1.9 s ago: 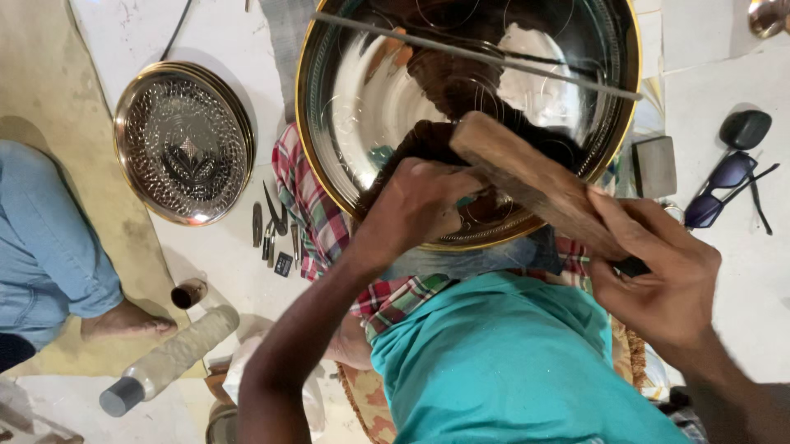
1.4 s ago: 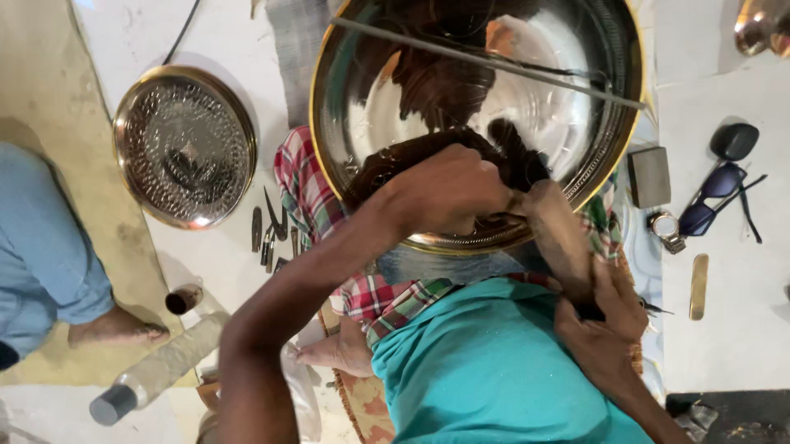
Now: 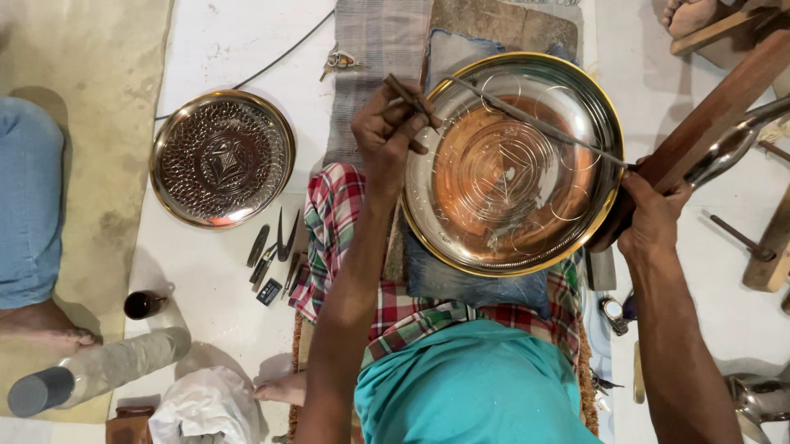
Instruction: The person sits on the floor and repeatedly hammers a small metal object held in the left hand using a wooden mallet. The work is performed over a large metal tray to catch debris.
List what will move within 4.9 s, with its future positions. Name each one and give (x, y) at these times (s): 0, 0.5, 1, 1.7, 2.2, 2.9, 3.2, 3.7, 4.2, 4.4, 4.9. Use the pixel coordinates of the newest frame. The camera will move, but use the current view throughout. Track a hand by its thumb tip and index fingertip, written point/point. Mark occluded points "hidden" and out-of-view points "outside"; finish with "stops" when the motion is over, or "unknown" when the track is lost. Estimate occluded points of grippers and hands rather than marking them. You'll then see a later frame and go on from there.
wooden mallet: (704, 130) (655, 240) (602, 229) (593, 248) (603, 235) (512, 247) (509, 239) (530, 262) (539, 342) (565, 365) (540, 283)
small metal chisel: (412, 100) (451, 221) (418, 207) (431, 194) (436, 225) (440, 251) (445, 255) (452, 263) (490, 274) (495, 276) (467, 265)
left hand: (424, 109)/(419, 84) (461, 233)/(459, 213) (428, 206)/(425, 196) (429, 193)/(427, 180) (447, 233)/(446, 218) (436, 271)/(442, 240) (433, 274)/(436, 247) (440, 275)/(459, 250) (468, 258)/(506, 260) (464, 259)/(500, 266) (446, 262)/(479, 250)
right hand: (623, 153)/(653, 141) (588, 264)/(605, 250) (564, 201)/(574, 182) (581, 179)/(564, 185) (575, 250)/(588, 239) (559, 291)/(535, 233) (569, 280)/(509, 221) (590, 315)/(559, 244) (549, 394)/(574, 349) (544, 404)/(571, 373) (574, 336)/(585, 277)

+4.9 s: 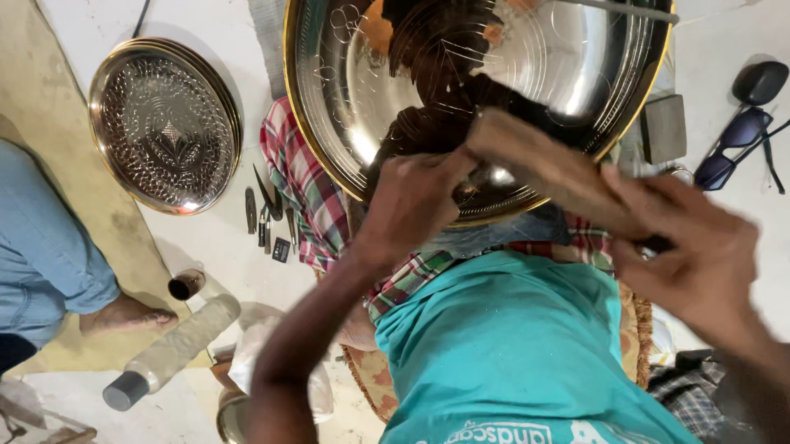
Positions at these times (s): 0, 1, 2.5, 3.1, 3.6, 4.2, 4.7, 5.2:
wooden mallet: (568, 179) (605, 213) (554, 179) (533, 143) (492, 155) (481, 145) (522, 139) (596, 188)
small metal chisel: (473, 176) (508, 149) (457, 168) (435, 167) (428, 178) (429, 188) (443, 177) (484, 169)
left hand: (448, 178)/(483, 156) (451, 155)/(512, 132) (433, 183)/(467, 141) (418, 170)/(429, 150) (422, 184)/(422, 166) (422, 192)/(425, 176) (433, 196)/(445, 172) (455, 191)/(492, 153)
right hand: (615, 234)/(628, 163) (579, 259)/(616, 222) (594, 234)/(603, 163) (599, 194)/(559, 120) (565, 205)/(527, 135) (558, 187)/(457, 119) (591, 186)/(545, 107) (617, 251)/(610, 180)

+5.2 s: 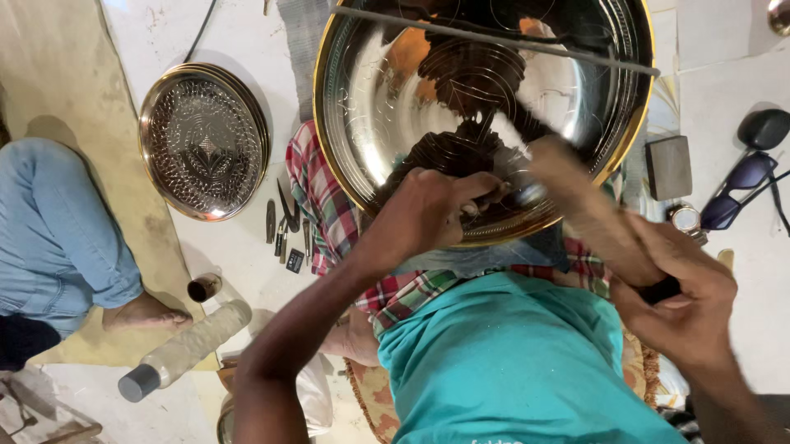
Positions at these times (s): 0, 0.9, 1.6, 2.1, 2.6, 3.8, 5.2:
wooden mallet: (601, 220) (598, 262) (623, 242) (568, 175) (536, 156) (507, 148) (611, 169)
small metal chisel: (492, 195) (508, 192) (505, 192) (475, 184) (444, 202) (448, 190) (513, 171)
left hand: (463, 214)/(500, 181) (472, 195)/(524, 182) (480, 199)/(523, 180) (454, 204)/(478, 166) (447, 211)/(437, 186) (448, 205)/(450, 182) (488, 188)/(519, 165)
right hand: (622, 284)/(615, 213) (590, 308)/(621, 265) (589, 282)/(621, 241) (602, 237)/(599, 168) (589, 188)/(510, 114) (567, 181)/(478, 129) (619, 235)/(630, 178)

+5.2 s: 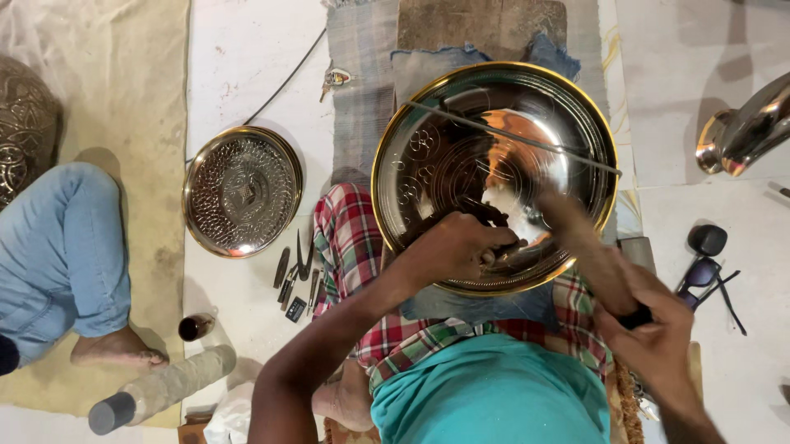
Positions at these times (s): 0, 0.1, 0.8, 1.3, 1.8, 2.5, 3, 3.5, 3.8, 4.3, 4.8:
wooden mallet: (590, 257) (587, 267) (586, 302) (577, 289) (560, 272) (566, 265) (566, 279) (531, 271) (553, 252) (515, 213) (506, 230)
small metal chisel: (507, 249) (511, 253) (513, 237) (517, 243) (509, 244) (498, 230) (487, 247) (478, 249) (475, 245) (449, 242) (433, 262)
left hand: (485, 262)/(513, 245) (502, 265)/(513, 252) (496, 241)/(529, 234) (488, 248)/(525, 247) (486, 254)/(521, 241) (482, 249)/(507, 227) (468, 247)/(512, 243) (466, 260)/(498, 244) (452, 255)/(479, 237) (441, 261)/(453, 233) (435, 270)/(433, 250)
right hand: (600, 317)/(606, 266) (593, 317)/(608, 281) (550, 334)/(594, 304) (552, 331)/(601, 299) (549, 330)/(585, 286) (552, 328)/(583, 284) (559, 335)/(591, 291) (548, 329)/(571, 284) (555, 302)/(577, 246) (554, 281)/(530, 211) (569, 266)/(486, 207)

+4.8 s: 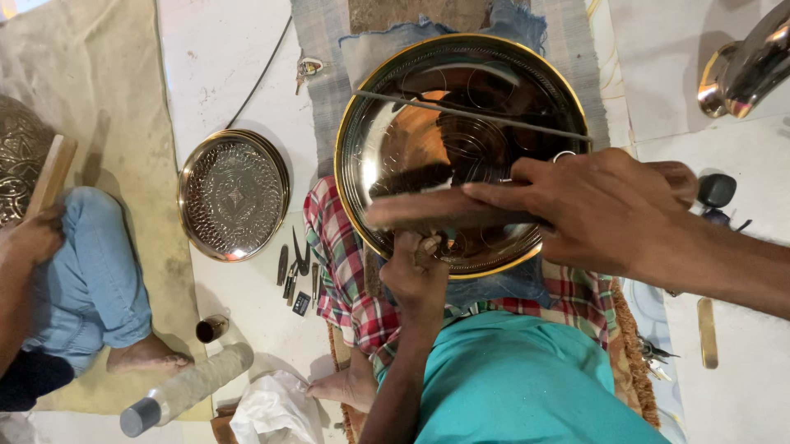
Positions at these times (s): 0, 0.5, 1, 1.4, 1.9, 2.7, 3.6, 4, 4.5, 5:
wooden mallet: (494, 205) (467, 199) (466, 209) (509, 205) (570, 252) (565, 272) (549, 247) (513, 208) (478, 201) (511, 198)
small metal chisel: (426, 244) (426, 239) (430, 240) (433, 240) (487, 220) (507, 237) (481, 223) (445, 229) (445, 223) (458, 227)
left hand: (430, 252)/(425, 233) (426, 245)/(428, 231) (439, 252)/(425, 224) (438, 243)/(435, 223) (457, 227)/(490, 204) (462, 227)/(513, 230) (449, 232)/(487, 214) (440, 242)/(445, 206) (434, 243)/(446, 211) (447, 244)/(464, 217)
right hand: (561, 234)/(472, 183) (525, 233)/(445, 173) (515, 241)/(436, 196) (580, 233)/(508, 179) (551, 309)/(587, 261) (556, 309)/(583, 276) (567, 296)/(590, 240) (577, 252)/(532, 185) (539, 256)/(508, 189) (557, 259)/(551, 192)

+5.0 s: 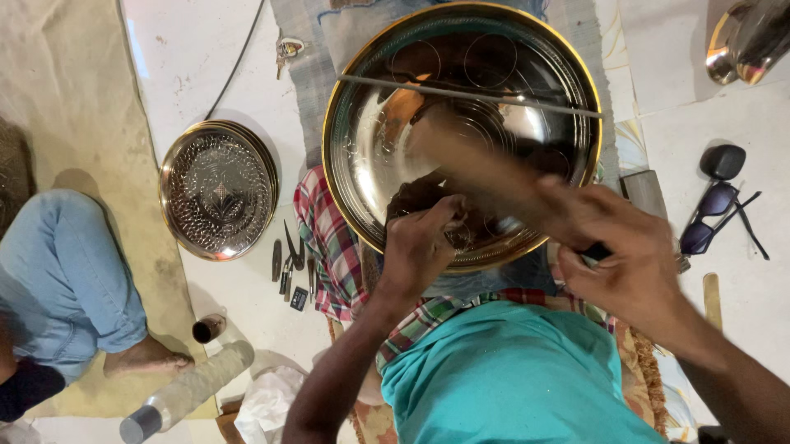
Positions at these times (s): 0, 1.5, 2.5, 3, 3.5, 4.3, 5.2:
wooden mallet: (512, 183) (595, 264) (522, 178) (490, 182) (548, 236) (559, 251) (490, 171)
small metal chisel: (457, 213) (510, 226) (450, 212) (444, 213) (470, 220) (495, 215) (431, 219)
left hand: (446, 231)/(462, 203) (476, 216)/(522, 218) (441, 234)/(445, 191) (443, 238)/(437, 202) (456, 222)/(491, 199) (455, 220)/(501, 207) (435, 234)/(429, 210)
right hand: (561, 244)/(555, 175) (563, 307)/(602, 271) (610, 238)/(559, 158) (580, 232)/(523, 157) (589, 294)/(599, 230) (580, 291)/(610, 246) (583, 209)/(494, 155)

